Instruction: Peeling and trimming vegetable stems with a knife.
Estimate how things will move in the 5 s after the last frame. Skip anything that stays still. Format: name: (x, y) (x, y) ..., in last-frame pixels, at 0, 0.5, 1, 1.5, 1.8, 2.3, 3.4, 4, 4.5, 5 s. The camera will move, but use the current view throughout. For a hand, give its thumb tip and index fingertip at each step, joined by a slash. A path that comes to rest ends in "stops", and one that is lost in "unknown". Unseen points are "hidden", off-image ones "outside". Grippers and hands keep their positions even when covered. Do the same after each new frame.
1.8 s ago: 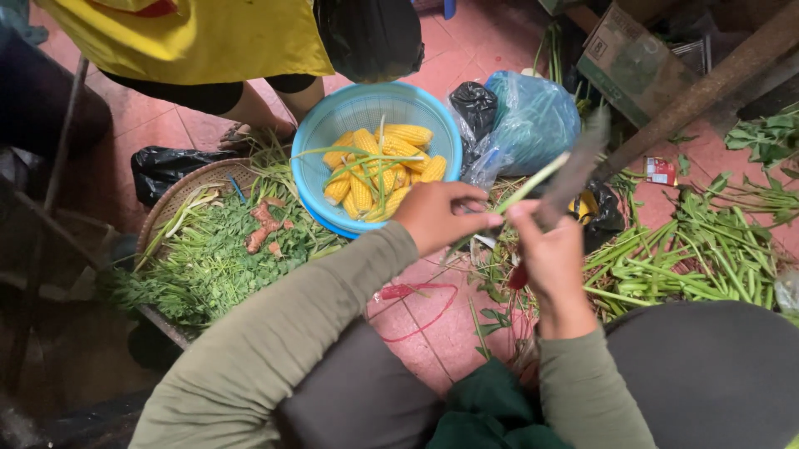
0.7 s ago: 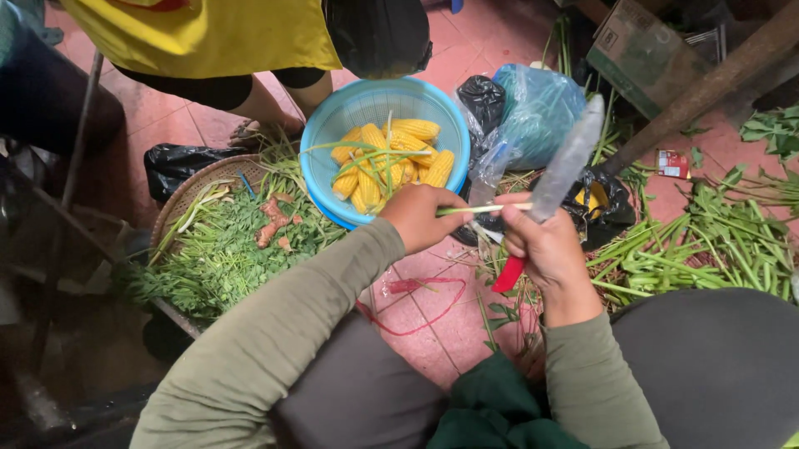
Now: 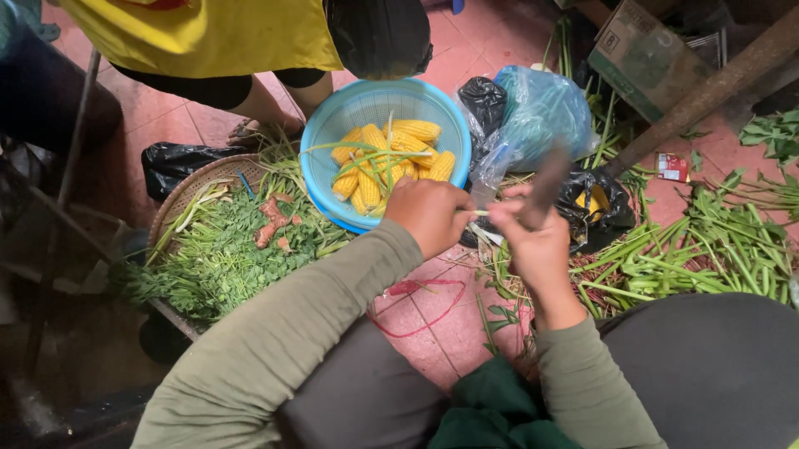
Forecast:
red-handled knife: (541, 203) (530, 211) (556, 202) (583, 193) (557, 196) (556, 195) (604, 200) (583, 197) (566, 193) (549, 196)
single green onion: (472, 213) (473, 213) (468, 203) (462, 196) (481, 202) (484, 209) (475, 190) (487, 210) (484, 208) (473, 207)
left hand: (472, 217)/(467, 212) (474, 218)/(470, 213) (466, 209)/(460, 207) (461, 204)/(457, 204) (478, 209)/(468, 207) (479, 215)/(471, 214) (472, 198)/(462, 203) (487, 216)/(476, 220) (482, 214)/(469, 215) (469, 209)/(460, 208)
right hand: (494, 210)/(501, 198) (484, 219)/(487, 207) (503, 209)/(513, 186) (532, 198)/(532, 195) (505, 205)/(503, 200) (510, 206)/(506, 212) (557, 198)/(551, 198) (540, 198)/(534, 202) (528, 199)/(521, 203) (514, 202)/(507, 203)

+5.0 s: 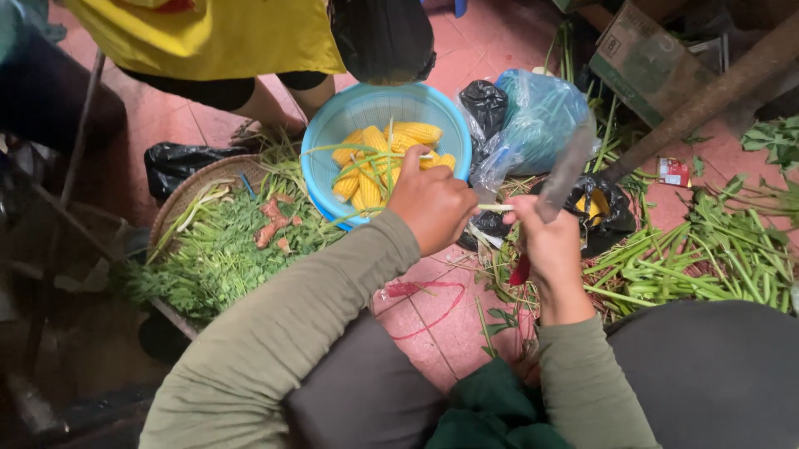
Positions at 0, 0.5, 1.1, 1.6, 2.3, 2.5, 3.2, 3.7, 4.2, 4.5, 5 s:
red-handled knife: (554, 197) (573, 193) (519, 187) (479, 185) (450, 189) (454, 181) (441, 185) (564, 168) (543, 182) (570, 184) (582, 181)
single green onion: hidden hidden hidden hidden hidden (266, 166) (219, 170) (426, 161) (500, 187) (526, 207) (498, 206)
left hand: (474, 209)/(465, 208) (369, 145)/(367, 102) (255, 252)/(253, 251) (319, 213)/(317, 210) (329, 204)/(328, 204) (289, 195)/(289, 193) (279, 181)/(278, 174) (490, 210)/(478, 211) (504, 197)/(489, 204) (527, 212)/(514, 218) (507, 149)/(529, 153)
right hand: (519, 203)/(512, 204) (539, 200)/(535, 186) (493, 195)/(492, 185) (458, 199)/(458, 188) (434, 205)/(431, 195) (433, 198)/(431, 188) (415, 205)/(414, 189) (521, 179)/(520, 172) (562, 195)/(537, 167) (589, 200)/(549, 205) (597, 197)/(570, 218)

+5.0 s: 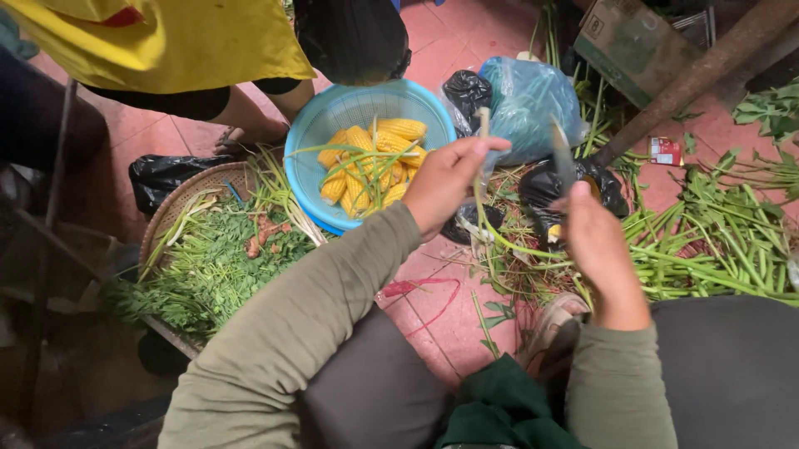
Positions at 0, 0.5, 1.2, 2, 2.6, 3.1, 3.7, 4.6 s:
red-handled knife: (566, 172) (566, 200) (659, 185) (551, 193) (568, 185) (604, 185) (538, 193) (537, 201)
single green onion: (481, 206) (513, 237) (498, 203) (500, 204) (538, 212) (555, 192) (524, 232) (500, 231)
left hand: (486, 148)/(508, 150) (526, 172)/(550, 165) (494, 209)/(502, 196) (498, 196)/(497, 185) (445, 165)/(446, 166) (488, 215)/(474, 215) (430, 166)/(441, 165) (499, 226)/(501, 222)
right hand: (580, 188)/(557, 210) (509, 210)/(512, 204) (601, 182)/(611, 173) (498, 206)/(502, 196) (540, 214)/(537, 208) (556, 202)/(556, 192) (512, 227)/(512, 224) (506, 237)/(503, 233)

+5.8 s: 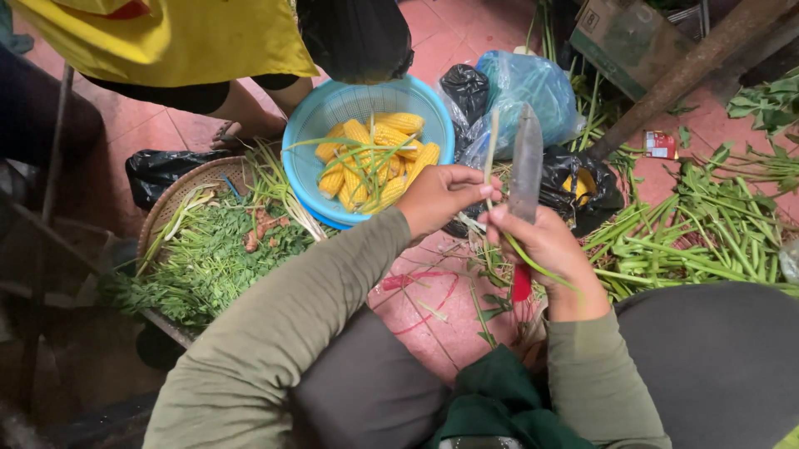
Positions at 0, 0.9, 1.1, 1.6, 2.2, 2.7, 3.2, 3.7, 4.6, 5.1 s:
red-handled knife: (524, 200) (543, 184) (584, 167) (521, 189) (502, 179) (440, 204) (458, 218) (460, 231) (443, 240) (451, 214)
single green onion: (491, 210) (474, 227) (466, 228) (450, 231) (440, 237) (453, 228) (448, 223) hidden hidden hidden
left hand: (488, 191)/(497, 183) (487, 216)/(489, 221) (476, 224)/(479, 228) (443, 245)/(442, 234) (423, 241)/(428, 235) (434, 238)/(433, 239) (428, 240)/(428, 240) (272, 156)/(266, 144) (292, 232)/(298, 223) (273, 224)/(279, 211)
right hand: (494, 213)/(486, 218) (508, 200)/(509, 200) (543, 185)/(545, 190) (493, 204)/(497, 189) (501, 201)/(499, 208) (458, 221)/(466, 229) (466, 228)/(485, 237) (469, 259)/(478, 247) (449, 253)/(463, 242) (453, 233)/(469, 225)

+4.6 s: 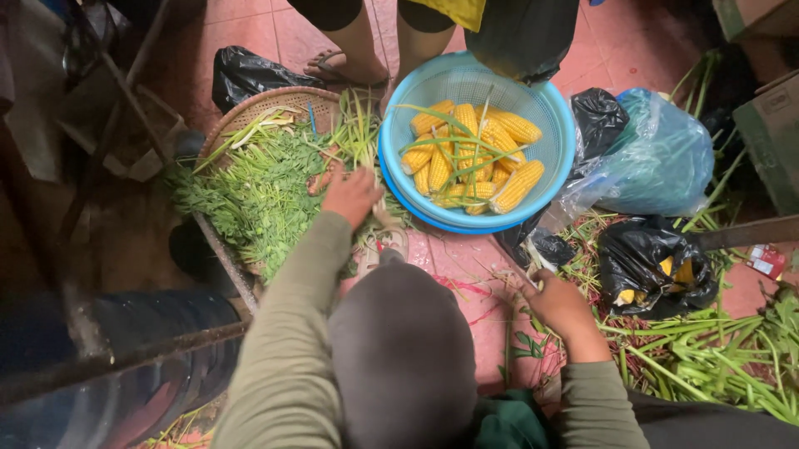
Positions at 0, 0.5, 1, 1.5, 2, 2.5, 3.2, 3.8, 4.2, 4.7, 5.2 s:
red-handled knife: (518, 269) (547, 251) (498, 264) (500, 257) (535, 244) (674, 287) (631, 276) (611, 262) (696, 293) (695, 294) (698, 300)
bunch of green onions: (363, 160) (363, 160) (366, 163) (292, 174) (345, 181) (554, 269) (547, 273) (556, 290) (574, 288) (559, 283) (587, 289)
left hand: (367, 199)/(375, 192) (363, 188)/(373, 178) (376, 203)/(387, 193) (332, 206)/(332, 204) (353, 197)/(355, 182) (579, 311)/(564, 278) (588, 283)/(575, 268) (585, 304)/(577, 286) (598, 311)/(598, 274) (615, 270)/(630, 267) (634, 240)/(632, 242)
right hand: (522, 286)/(537, 279) (544, 271)/(559, 268) (498, 278)/(510, 268) (501, 272)/(515, 267) (535, 266)/(544, 258) (622, 284)/(626, 253) (658, 304)/(624, 253) (645, 275)/(602, 276) (651, 286)/(639, 288) (634, 291)/(636, 285) (623, 289)/(629, 276)

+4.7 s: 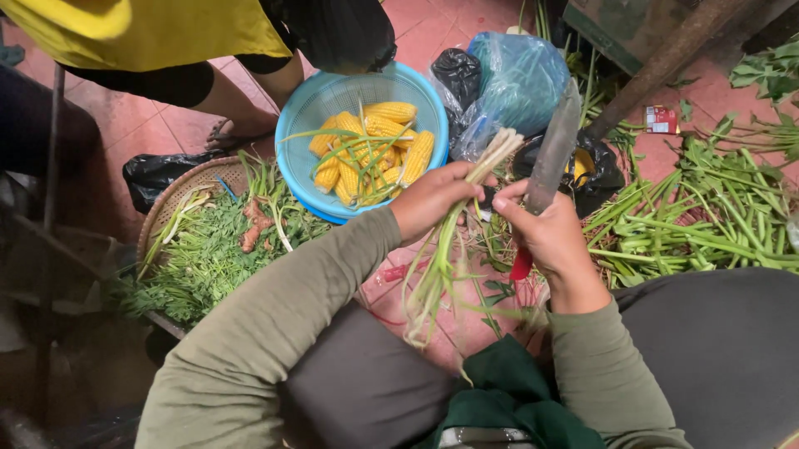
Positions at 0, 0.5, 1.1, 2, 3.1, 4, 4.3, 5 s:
red-handled knife: (544, 185) (543, 188) (649, 187) (609, 169) (615, 158) (610, 167) (594, 168) (505, 217)
bunch of green onions: (449, 224) (471, 220) (447, 238) (414, 229) (431, 226) (440, 181) (457, 203) (355, 183)
left hand: (479, 194)/(493, 186) (482, 164)/(486, 165) (492, 212)/(509, 196) (461, 208)/(463, 211) (472, 181)/(481, 183) (446, 122)/(465, 122) (473, 152)/(495, 159) (356, 128)/(350, 124)
right hand: (500, 204)/(503, 199) (487, 206)/(489, 194) (599, 168)/(611, 163) (552, 187)/(556, 179) (571, 167)/(563, 161) (657, 168)/(601, 126) (621, 176)/(573, 164) (508, 194)/(496, 206)

